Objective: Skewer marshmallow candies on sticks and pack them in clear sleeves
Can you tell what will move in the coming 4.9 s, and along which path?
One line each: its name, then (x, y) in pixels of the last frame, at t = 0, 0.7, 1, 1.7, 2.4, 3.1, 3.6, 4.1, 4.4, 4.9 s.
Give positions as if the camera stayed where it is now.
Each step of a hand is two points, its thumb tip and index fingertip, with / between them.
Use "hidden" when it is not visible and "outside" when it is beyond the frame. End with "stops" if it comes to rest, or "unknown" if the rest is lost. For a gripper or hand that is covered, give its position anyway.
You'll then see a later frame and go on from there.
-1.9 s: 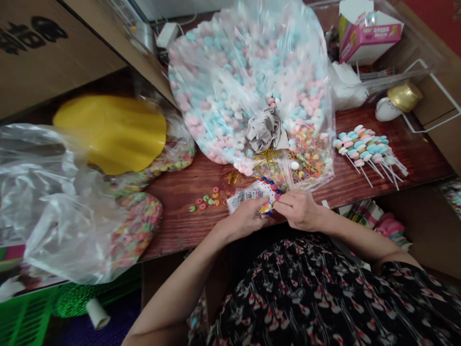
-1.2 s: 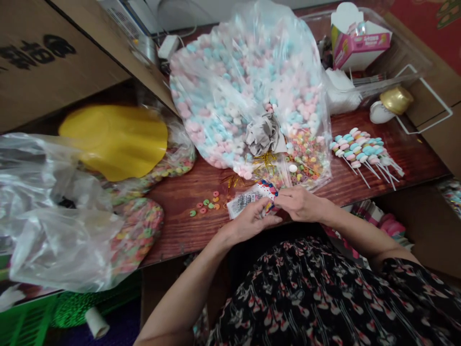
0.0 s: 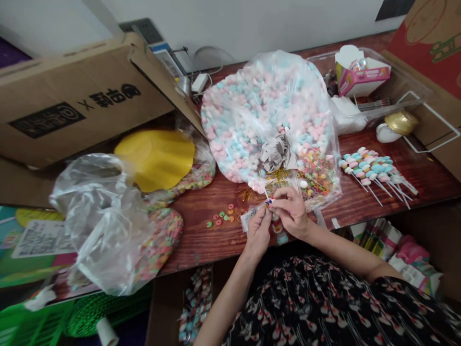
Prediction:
pastel marshmallow skewer: (275, 222) (267, 241) (263, 250) (246, 246) (231, 242) (263, 228) (270, 222) (268, 220) (271, 222) (272, 221)
clear printed candy sleeve: (275, 223) (266, 245) (261, 253) (245, 249) (231, 244) (263, 230) (270, 225) stops
gold twist tie: hidden hidden hidden hidden (256, 201) (272, 207) (272, 203) (266, 204) (278, 209) (288, 209)
left hand: (272, 210)/(277, 205) (277, 221)/(277, 227) (280, 232)/(278, 239) (255, 241)/(260, 245) (231, 221)/(239, 219) (268, 211)/(271, 212) (273, 208)/(276, 209) (271, 210)/(273, 213) (279, 214)/(281, 215) (278, 211)/(278, 210)
right hand: (275, 206)/(270, 208) (283, 214)/(267, 216) (280, 222)/(282, 225) unknown

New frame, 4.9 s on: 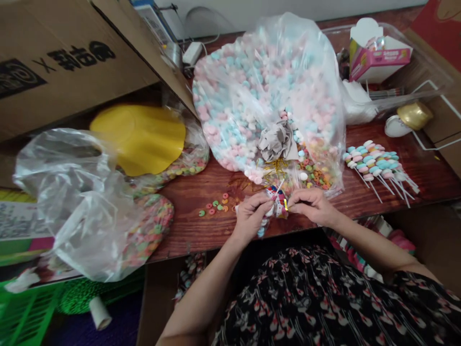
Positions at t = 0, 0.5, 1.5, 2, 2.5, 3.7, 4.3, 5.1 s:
pastel marshmallow skewer: (267, 215) (267, 222) (275, 211) (274, 217) (262, 241) (255, 213) hidden hidden
clear printed candy sleeve: (266, 219) (266, 226) (273, 213) (272, 220) (260, 242) (256, 214) hidden hidden
left hand: (274, 205)/(274, 203) (273, 210)/(275, 207) (282, 210)/(284, 212) (283, 212)/(282, 211) (280, 241)/(279, 236) (265, 215)/(264, 193) (244, 243)/(249, 239) (259, 210)/(266, 207)
right hand: (287, 208)/(285, 212) (281, 208)/(265, 208) (281, 211)/(281, 209) (282, 213)/(282, 214) (288, 237)/(282, 236) (262, 211)/(263, 215) (266, 224)/(268, 227) (391, 171)/(393, 168)

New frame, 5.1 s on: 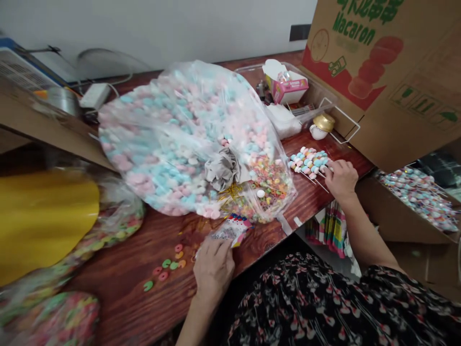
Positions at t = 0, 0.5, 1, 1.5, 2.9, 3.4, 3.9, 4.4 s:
pastel marshmallow skewer with white tip: (305, 169) (307, 167) (292, 178) (262, 213) (206, 225) (214, 214) (210, 224) (213, 230)
clear printed candy sleeve: (230, 231) (230, 231) (230, 231) (238, 233) (230, 237) (232, 238) (234, 236) (231, 241)
left hand: (226, 248)/(233, 241) (228, 245)/(232, 240) (223, 246)/(230, 240) (227, 243)/(232, 237) (227, 250)/(233, 248) (243, 246)/(244, 236) (238, 241)/(237, 246) (239, 240)/(242, 240)
right hand: (327, 168)/(328, 165) (330, 172)/(330, 173) (314, 186)/(315, 184) (288, 209)/(286, 210) (244, 230)/(242, 233) (249, 225)/(246, 226) (250, 228)/(246, 230) (249, 230)/(246, 233)

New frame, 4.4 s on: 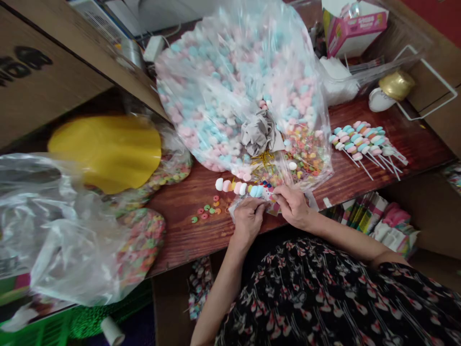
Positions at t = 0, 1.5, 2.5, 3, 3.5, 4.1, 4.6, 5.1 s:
pastel marshmallow skewer with white tip: (242, 188) (282, 202) (283, 209) (284, 207) (283, 210) (275, 209) (267, 201) (263, 204)
clear printed candy sleeve: (256, 203) (262, 203) (275, 211) (276, 211) (275, 210) (273, 210) (266, 203) (264, 207)
left hand: (264, 204)/(267, 204) (271, 208)/(271, 201) (299, 226)/(284, 218) (294, 224)/(295, 205) unknown
right hand: (276, 197)/(272, 199) (323, 194)/(316, 196) (312, 194)/(306, 197) (310, 188)/(307, 190) (305, 194)/(304, 198) (285, 206)/(283, 204) (273, 189)/(271, 195) (261, 194)/(262, 201)

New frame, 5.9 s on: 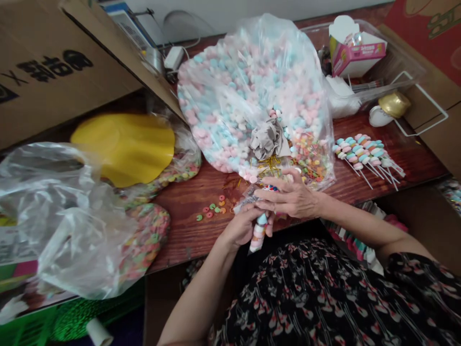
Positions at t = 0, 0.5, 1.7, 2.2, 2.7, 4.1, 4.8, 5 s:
pastel marshmallow skewer with white tip: (259, 233) (253, 227) (213, 248) (241, 206) hidden (229, 210) (243, 214) (253, 215)
clear printed candy sleeve: (258, 235) (252, 229) (214, 252) (241, 209) hidden (229, 214) (243, 217) (253, 218)
gold twist tie: hidden hidden (233, 183) (247, 179) (236, 181) (229, 181) (246, 191) (254, 194)
left hand: (268, 208)/(268, 217) (267, 206)/(265, 215) (209, 229)/(216, 231) (246, 189)/(246, 188) unknown
right hand: (275, 207)/(262, 210) (270, 202)/(264, 202) (232, 182)/(230, 185) (247, 178)/(246, 179) (244, 175)/(239, 178) (245, 183)/(236, 185) (269, 187)/(263, 194) (260, 196)/(251, 198)

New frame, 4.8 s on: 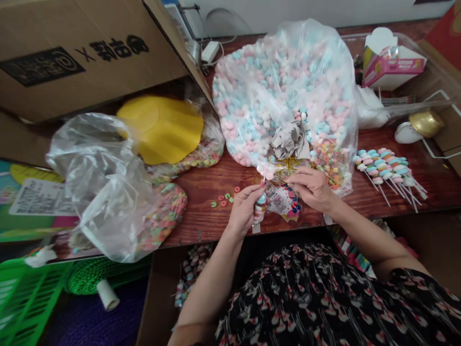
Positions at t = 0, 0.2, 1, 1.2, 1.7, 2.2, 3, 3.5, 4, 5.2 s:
pastel marshmallow skewer with white tip: (259, 206) (270, 208) (276, 206) (277, 214) (275, 241) (270, 204) (254, 210) (202, 237) hidden hidden
clear printed candy sleeve: (259, 209) (269, 211) (274, 209) (275, 217) (273, 241) (269, 205) (253, 212) (201, 239) hidden hidden
gold twist tie: (266, 185) (273, 189) (284, 193) (289, 203) hidden hidden (261, 199) (219, 225) hidden hidden
right hand: (290, 184)/(282, 189) (280, 191)/(270, 192) (284, 197)/(289, 200) (290, 205)/(292, 208) (299, 243)/(299, 241) (283, 205)/(287, 207) (265, 205)/(267, 209) (278, 226)/(277, 228) (376, 182)/(370, 182) (395, 178)/(391, 179)

